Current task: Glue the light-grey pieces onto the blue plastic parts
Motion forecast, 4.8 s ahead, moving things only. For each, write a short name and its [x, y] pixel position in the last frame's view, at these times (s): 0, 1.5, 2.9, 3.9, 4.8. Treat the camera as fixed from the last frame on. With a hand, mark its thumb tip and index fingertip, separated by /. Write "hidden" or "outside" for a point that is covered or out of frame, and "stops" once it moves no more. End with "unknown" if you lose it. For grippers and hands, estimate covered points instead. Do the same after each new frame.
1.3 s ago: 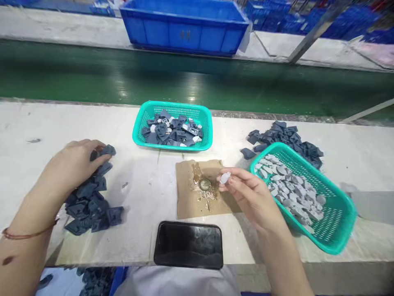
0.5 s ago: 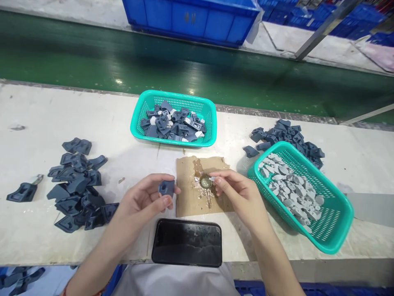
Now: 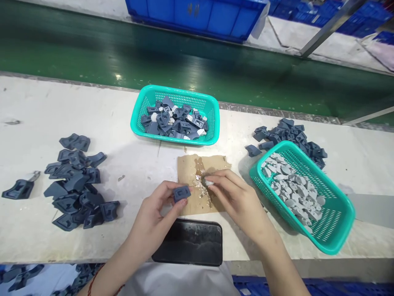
blue plastic part: [181, 193] [184, 202] [185, 205] [177, 169] hidden
light-grey plastic piece: [209, 183] [205, 199] [197, 204] [192, 164] hidden
left hand: [184, 197]/[184, 192] [193, 207]/[192, 196] [191, 208]/[202, 202] [184, 175]/[188, 165] [100, 172]/[96, 155]
right hand: [211, 186]/[202, 182] [204, 198]/[208, 200] [199, 206]/[196, 210] [254, 176]/[247, 172] [264, 168]/[260, 165]

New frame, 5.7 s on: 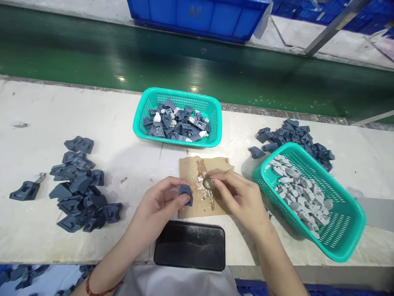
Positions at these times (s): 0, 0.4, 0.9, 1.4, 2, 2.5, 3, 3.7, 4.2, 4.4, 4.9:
blue plastic part: [186, 194] [188, 193] [189, 196] [193, 200] [189, 204] [192, 210] [200, 212] hidden hidden hidden hidden
light-grey plastic piece: [211, 180] [210, 180] [214, 185] [206, 195] [202, 197] [199, 206] [212, 207] hidden hidden hidden hidden
light-grey plastic piece: hidden hidden hidden hidden hidden hidden hidden hidden [248, 178] [233, 178] [224, 180]
left hand: [189, 193]/[189, 190] [194, 194]/[195, 189] [195, 196]/[198, 203] [198, 197]/[202, 207] [202, 207]/[201, 203] [202, 212]/[200, 220] [214, 215]/[210, 217] [139, 139]/[141, 128] [110, 180]/[114, 168] [101, 175]/[100, 161] [103, 176]/[108, 170]
right hand: [215, 180]/[209, 183] [216, 181]/[208, 184] [217, 181]/[213, 182] [207, 192]/[204, 192] [202, 192]/[203, 198] [201, 201]/[203, 217] [221, 204]/[218, 219] [266, 171]/[270, 175] [250, 179]/[243, 173] [235, 178]/[231, 176] [216, 183]/[220, 180]

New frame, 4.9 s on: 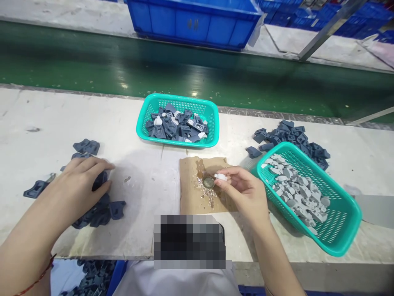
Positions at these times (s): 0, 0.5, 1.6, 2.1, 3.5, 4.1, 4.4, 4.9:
blue plastic part: hidden [89, 172] [180, 195] [185, 196] [192, 205] [200, 211] [184, 183] hidden
light-grey plastic piece: [221, 177] [215, 176] [207, 182] [212, 183] [201, 201] [209, 208] [197, 181] hidden
left hand: [108, 176]/[112, 170] [100, 172]/[98, 160] [188, 199]/[190, 190] [189, 197]/[194, 189] [196, 208]/[192, 215] [205, 215]/[206, 219] [191, 189]/[197, 183] [165, 128]/[162, 110]
right hand: [214, 180]/[217, 178] [215, 178]/[210, 172] [211, 185]/[206, 185] [215, 182]/[212, 181] [202, 199]/[207, 206] [210, 207]/[214, 211] [248, 180]/[239, 183] [275, 176]/[269, 172]

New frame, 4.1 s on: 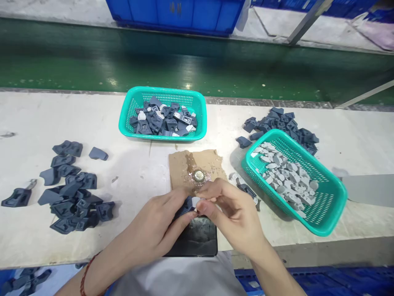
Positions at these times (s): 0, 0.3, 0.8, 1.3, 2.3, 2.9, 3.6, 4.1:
blue plastic part: [187, 206] [169, 178] hidden hidden hidden hidden hidden hidden
light-grey plastic piece: [196, 201] [183, 176] hidden hidden hidden hidden hidden hidden
blue plastic part: [98, 154] [98, 154] [98, 154] [98, 154] [167, 184] [179, 185] [179, 188] [183, 196]
light-grey plastic piece: hidden hidden hidden [252, 153] [206, 166] [206, 170] [201, 174] [191, 188]
left hand: [193, 209]/[195, 213] [177, 184]/[184, 177] [148, 123]/[144, 103] [86, 154]/[87, 138] [174, 183]/[174, 181] [185, 186]/[189, 184] [182, 185]/[190, 188] [185, 190]/[197, 194]
right hand: [195, 201]/[200, 205] [235, 170]/[226, 174] [266, 164]/[260, 161] [255, 151]/[248, 147] [206, 166]/[202, 165] [207, 171]/[205, 169] [203, 177]/[201, 175] [196, 191]/[195, 186]

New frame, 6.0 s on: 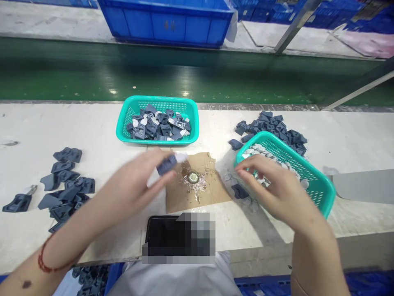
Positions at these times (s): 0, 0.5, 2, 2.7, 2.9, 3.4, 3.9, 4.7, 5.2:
blue plastic part: [75, 155] hidden [143, 191] [167, 194] [168, 195] [167, 197] [169, 198] [176, 202] [177, 202]
light-grey plastic piece: hidden hidden [187, 177] [190, 183] [180, 188] [174, 192] [176, 192] [184, 199] [187, 199]
left hand: [174, 171]/[178, 158] [116, 141]/[114, 124] [146, 190]/[152, 179] [173, 198]/[171, 190] [175, 198]/[173, 191] [172, 198]/[172, 194] [176, 201]/[176, 206] [186, 206]/[190, 213] [186, 206]/[185, 206]
right hand: [240, 172]/[236, 175] [263, 166]/[259, 171] [189, 178]/[192, 185] [188, 173]/[196, 185] [179, 179]/[190, 193] [173, 188]/[180, 199] [176, 185]/[183, 199] [180, 188]/[186, 209] [186, 186]/[195, 211]

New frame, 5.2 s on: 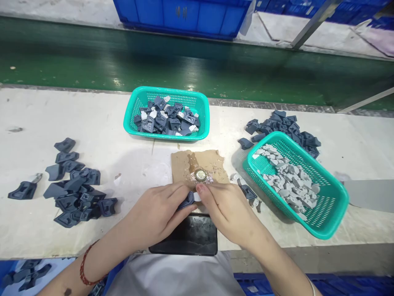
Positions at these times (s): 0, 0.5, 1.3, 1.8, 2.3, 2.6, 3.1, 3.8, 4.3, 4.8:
blue plastic part: [187, 200] [187, 184] hidden hidden hidden hidden hidden hidden hidden hidden
light-grey plastic piece: [197, 197] [201, 177] hidden hidden hidden hidden hidden hidden hidden hidden
blue plastic part: [65, 145] [65, 145] [64, 145] [64, 145] [111, 162] [154, 178] [179, 185] [183, 189] stops
light-grey plastic piece: hidden hidden hidden [256, 157] [208, 168] [205, 173] [196, 173] [196, 182] [192, 184] [190, 187]
left hand: [196, 204]/[194, 204] [195, 188]/[192, 189] [92, 144]/[94, 128] [78, 147]/[67, 139] unknown
right hand: [198, 183]/[205, 209] [226, 178]/[226, 199] [262, 159]/[257, 156] [255, 158]/[246, 154] [209, 166]/[205, 165] [205, 171]/[205, 176] [201, 175]/[200, 181] [199, 175]/[199, 183] [194, 180]/[194, 188] [191, 183]/[192, 189]

